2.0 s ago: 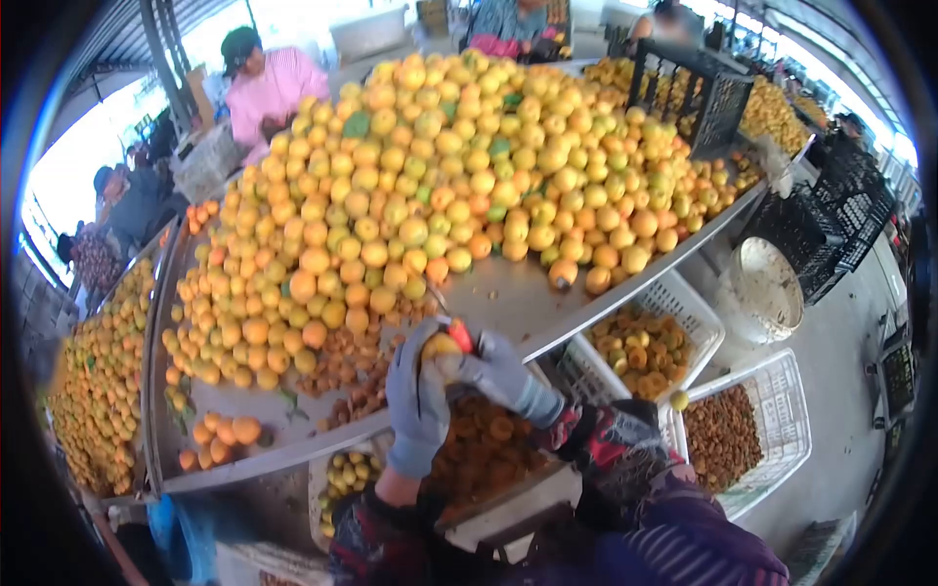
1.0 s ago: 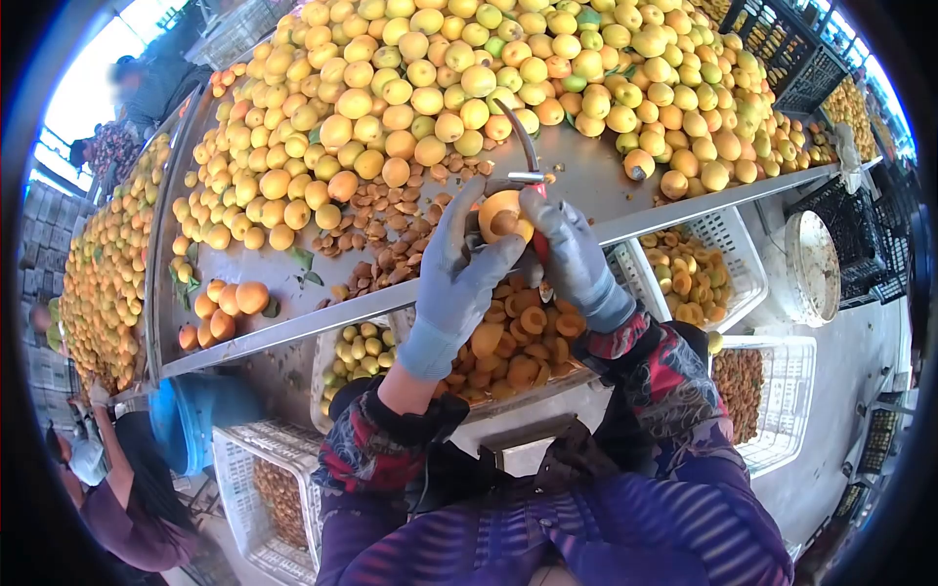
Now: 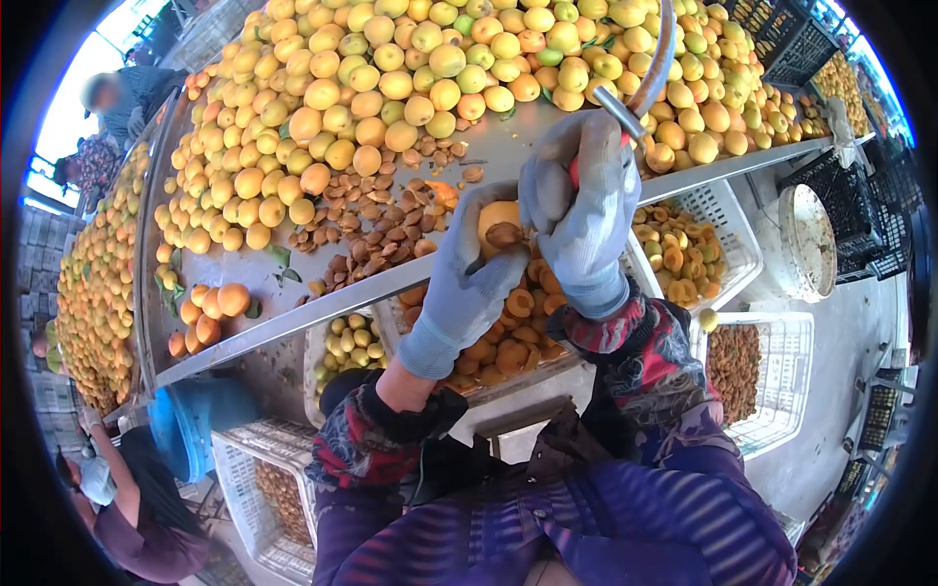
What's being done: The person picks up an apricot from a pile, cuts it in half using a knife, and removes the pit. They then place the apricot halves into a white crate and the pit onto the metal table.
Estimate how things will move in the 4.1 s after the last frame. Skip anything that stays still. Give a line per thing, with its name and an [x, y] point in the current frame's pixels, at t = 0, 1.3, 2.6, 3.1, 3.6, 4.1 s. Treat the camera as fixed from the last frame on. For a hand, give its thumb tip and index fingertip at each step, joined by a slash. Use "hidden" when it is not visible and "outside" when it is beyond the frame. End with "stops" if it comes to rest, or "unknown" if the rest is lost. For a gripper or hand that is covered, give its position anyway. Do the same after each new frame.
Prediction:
curved knife with red handle: [627, 120] [601, 88] [488, 187] [482, 203] [502, 162] [493, 188]
orange apricot: [501, 227] [447, 225] hidden hidden hidden hidden
orange apricot with dark spot: hidden hidden [446, 184] [447, 194] [438, 194] [443, 203]
left hand: [525, 256]/[519, 197] [416, 188]/[456, 191] [419, 187]/[441, 148] [418, 190]/[443, 163] [384, 196]/[420, 164] [398, 200]/[430, 161]
right hand: [610, 120]/[554, 151] [591, 111]/[604, 119] [499, 213]/[505, 210] [489, 231]/[502, 215] [506, 182]/[502, 187] [501, 207]/[513, 188]

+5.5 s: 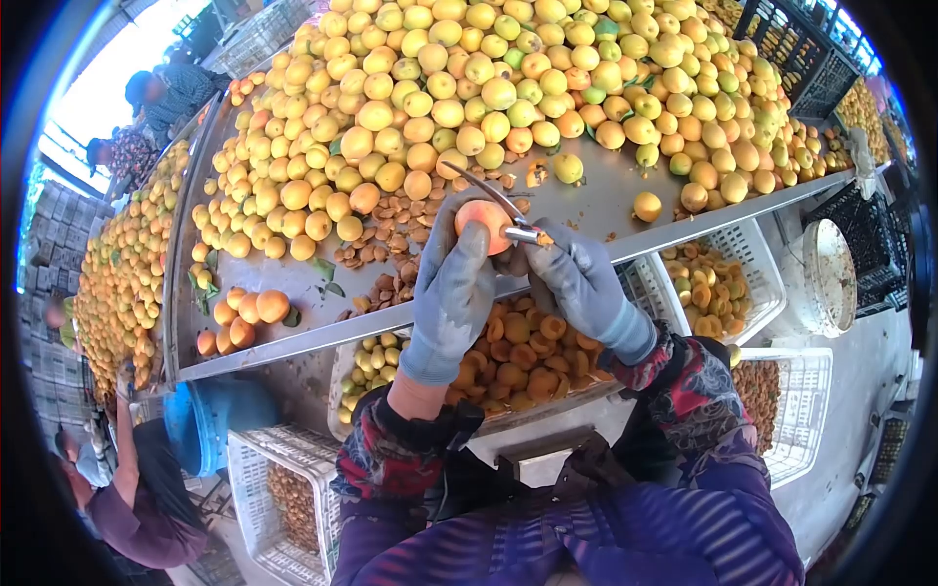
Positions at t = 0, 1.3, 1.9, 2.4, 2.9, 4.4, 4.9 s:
curved knife with red handle: [528, 231] [546, 181] [508, 239] [503, 237] [496, 239] [502, 241] [506, 251]
orange apricot with dark spot: [482, 227] [451, 206] [456, 207] [460, 205] [445, 204] [446, 204] [436, 209]
left hand: [468, 221]/[487, 196] [401, 207]/[456, 172] [424, 210]/[452, 180] [447, 208]/[445, 177] [416, 202]/[444, 185] [412, 201]/[448, 189] [386, 197]/[448, 197]
right hand: [538, 246]/[517, 262] [557, 193]/[536, 229] [511, 258]/[518, 269] [501, 260]/[508, 258] [491, 262]/[509, 255] [503, 261]/[523, 250] [510, 267]/[528, 256]

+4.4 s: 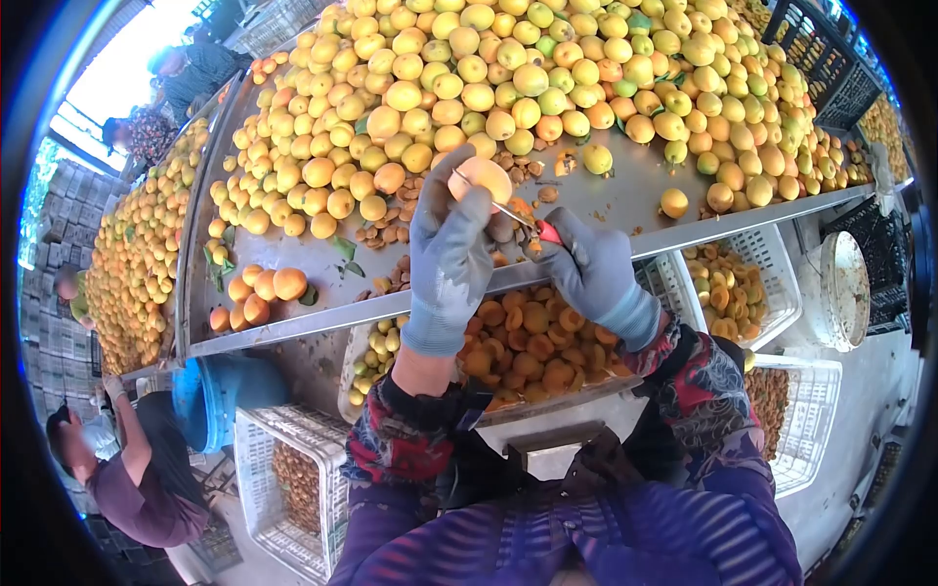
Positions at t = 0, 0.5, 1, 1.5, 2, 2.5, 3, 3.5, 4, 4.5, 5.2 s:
curved knife with red handle: [533, 227] [537, 237] [546, 198] [580, 203] [663, 156] [664, 160] [657, 152] [693, 147] [680, 139] [708, 173] [590, 172]
orange apricot with dark spot: [481, 185] [470, 190] [535, 221] [538, 246] [548, 240] [576, 252] [571, 235] [507, 225] [482, 236] hidden hidden
blemished yellow-orange apricot: [720, 196] [720, 196] [720, 196] [720, 196] [720, 196] [720, 196] [720, 196] [720, 196] [720, 196] [655, 200] [552, 211]
left hand: [446, 179]/[482, 170] [418, 175]/[482, 178] [508, 203]/[539, 220] [516, 218]/[548, 235] [558, 259]/[569, 206] [579, 282]/[582, 219] [573, 263]/[568, 193] [500, 203]/[519, 204] [434, 191]/[498, 194] [618, 323]/[619, 279] [568, 238]/[554, 178]
right hand: [534, 247]/[554, 237] [539, 253]/[558, 243] [527, 250]/[542, 202] [566, 252]/[564, 226] [636, 189]/[611, 197] [633, 165]/[609, 179] [652, 145]/[616, 168] [687, 139]/[653, 156] [663, 141]/[638, 155] [722, 193]/[728, 186] [607, 195]/[585, 207]

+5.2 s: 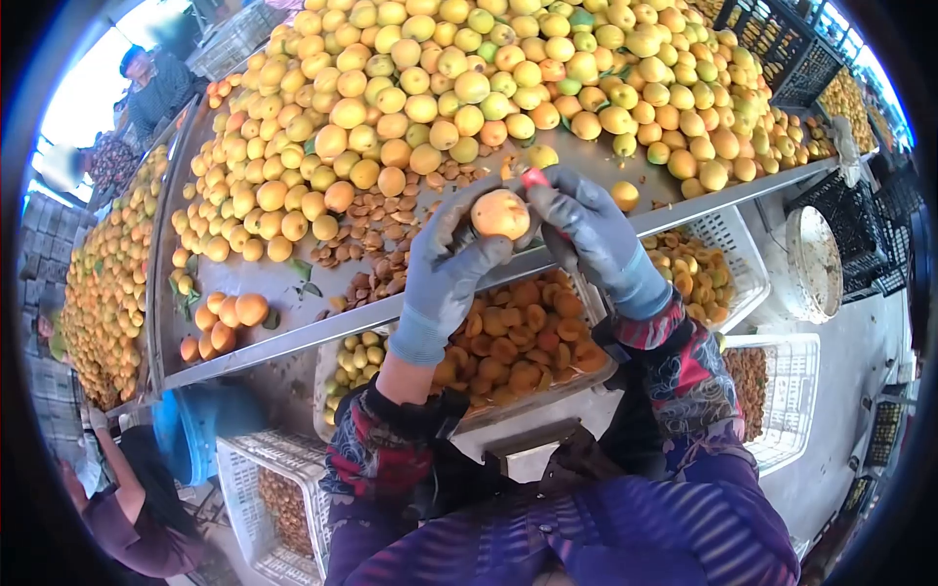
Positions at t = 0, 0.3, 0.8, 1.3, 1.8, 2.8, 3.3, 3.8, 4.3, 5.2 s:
curved knife with red handle: [525, 174] [515, 213] [508, 230] [498, 236] [487, 229] [477, 236] [478, 239] [495, 190] [529, 170] [512, 190]
blemished yellow-orange apricot: [500, 215] [468, 207] [463, 211] [460, 214] [447, 193] [434, 190] [446, 201] [494, 224] [510, 238] [502, 241]
left hand: [507, 243]/[491, 183] [456, 232]/[456, 170] [451, 229]/[459, 169] [456, 231]/[453, 175] [414, 199]/[443, 172] [399, 186]/[428, 180] [399, 194]/[434, 189] [459, 210]/[476, 191] [460, 227]/[498, 224] [490, 242]/[493, 216]
right hand: [542, 195]/[523, 209] [535, 221]/[518, 242] [530, 240]/[526, 265] [512, 249]/[504, 273] [500, 239]/[488, 265] [485, 254]/[500, 251] [482, 257]/[495, 253] [473, 256]/[484, 200] [546, 197]/[508, 221] [519, 217]/[495, 212]

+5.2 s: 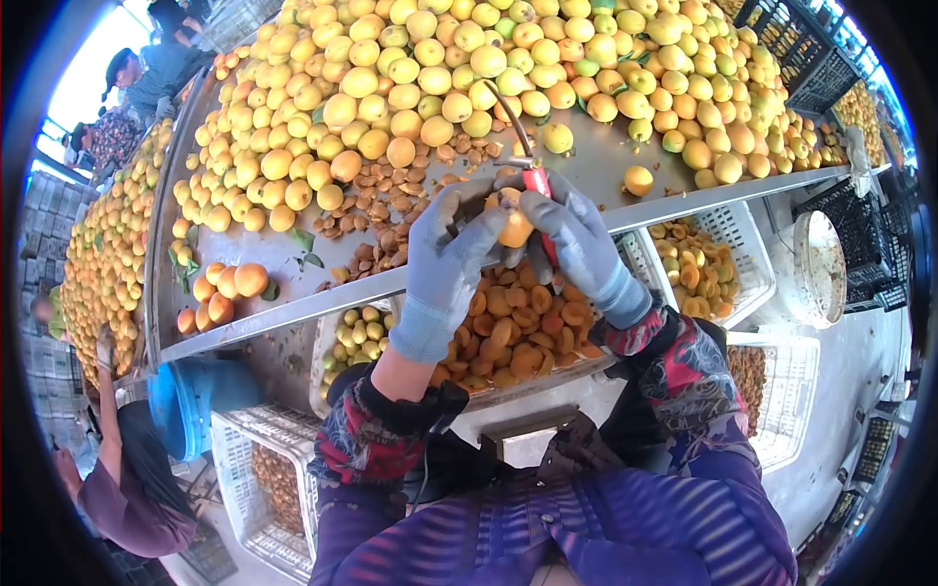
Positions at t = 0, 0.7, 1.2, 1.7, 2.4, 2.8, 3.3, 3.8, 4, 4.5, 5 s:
curved knife with red handle: [529, 163] [536, 154] [532, 162] [494, 205] [478, 213] [548, 154] [516, 181] [539, 164] [534, 167] [517, 213] [534, 187]
blemished yellow-orange apricot: [511, 218] [515, 220] [516, 196] [501, 229] [486, 230] [524, 195] [506, 221] [517, 219] [515, 218] [511, 264] hidden
left hand: [505, 214]/[508, 188] [514, 215]/[517, 177] [507, 216]/[499, 180] [487, 240]/[493, 223] [460, 236]/[466, 213] [486, 222]/[495, 188] [486, 218]/[483, 205] [463, 203]/[479, 199] [467, 206]/[478, 199] [462, 212]/[461, 203] [346, 179]/[343, 161]
right hand: [535, 190]/[509, 185] [547, 187]/[525, 209] [514, 207]/[534, 191] [507, 249]/[521, 196] [513, 253]/[508, 198] [536, 202]/[525, 193] [511, 240]/[513, 217] [533, 215]/[515, 198] [530, 214]/[515, 199] [521, 258]/[517, 245] [545, 216]/[535, 224]

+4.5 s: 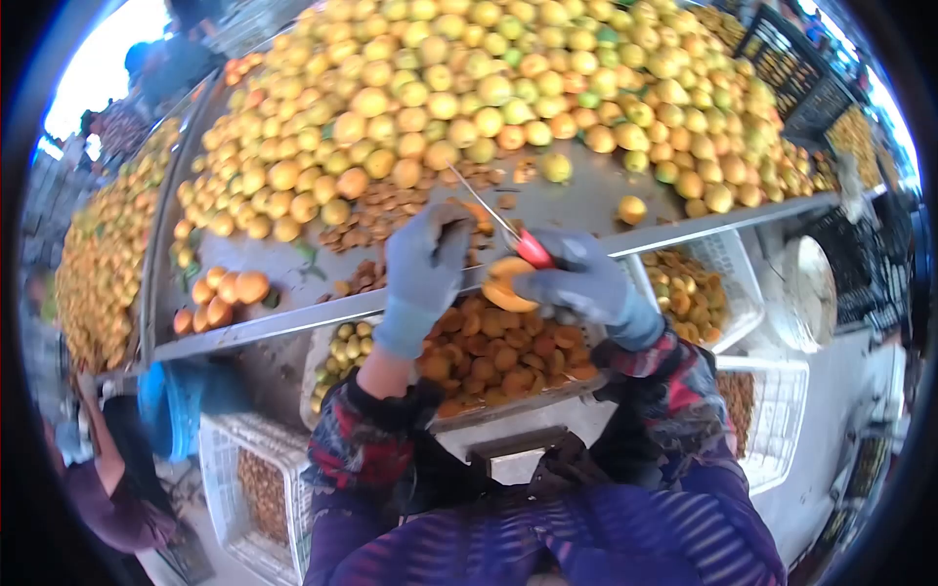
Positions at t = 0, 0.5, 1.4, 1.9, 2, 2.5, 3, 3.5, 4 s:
curved knife with red handle: [517, 237] [534, 214] [504, 213] [478, 228] [477, 228] [525, 192] [548, 169] [495, 239] [489, 241]
orange apricot: [352, 183] [348, 184] [403, 179] [440, 202] [439, 203] [400, 200] [444, 208] [452, 203] [454, 206]
left hand: [466, 234]/[464, 226] [355, 195]/[352, 178] [377, 172]/[400, 162] [420, 195]/[438, 173] [418, 196]/[437, 176] [365, 196]/[394, 165] [462, 238]/[440, 171] [458, 222]/[447, 170] [469, 225]/[443, 172]
right hand: [520, 279]/[516, 268] [543, 242]/[533, 249] [516, 222]/[493, 241] [482, 252]/[491, 245] [479, 253]/[491, 241] [518, 208]/[521, 215] [555, 184]/[532, 205] [508, 249]/[493, 270] [493, 256]/[488, 272]

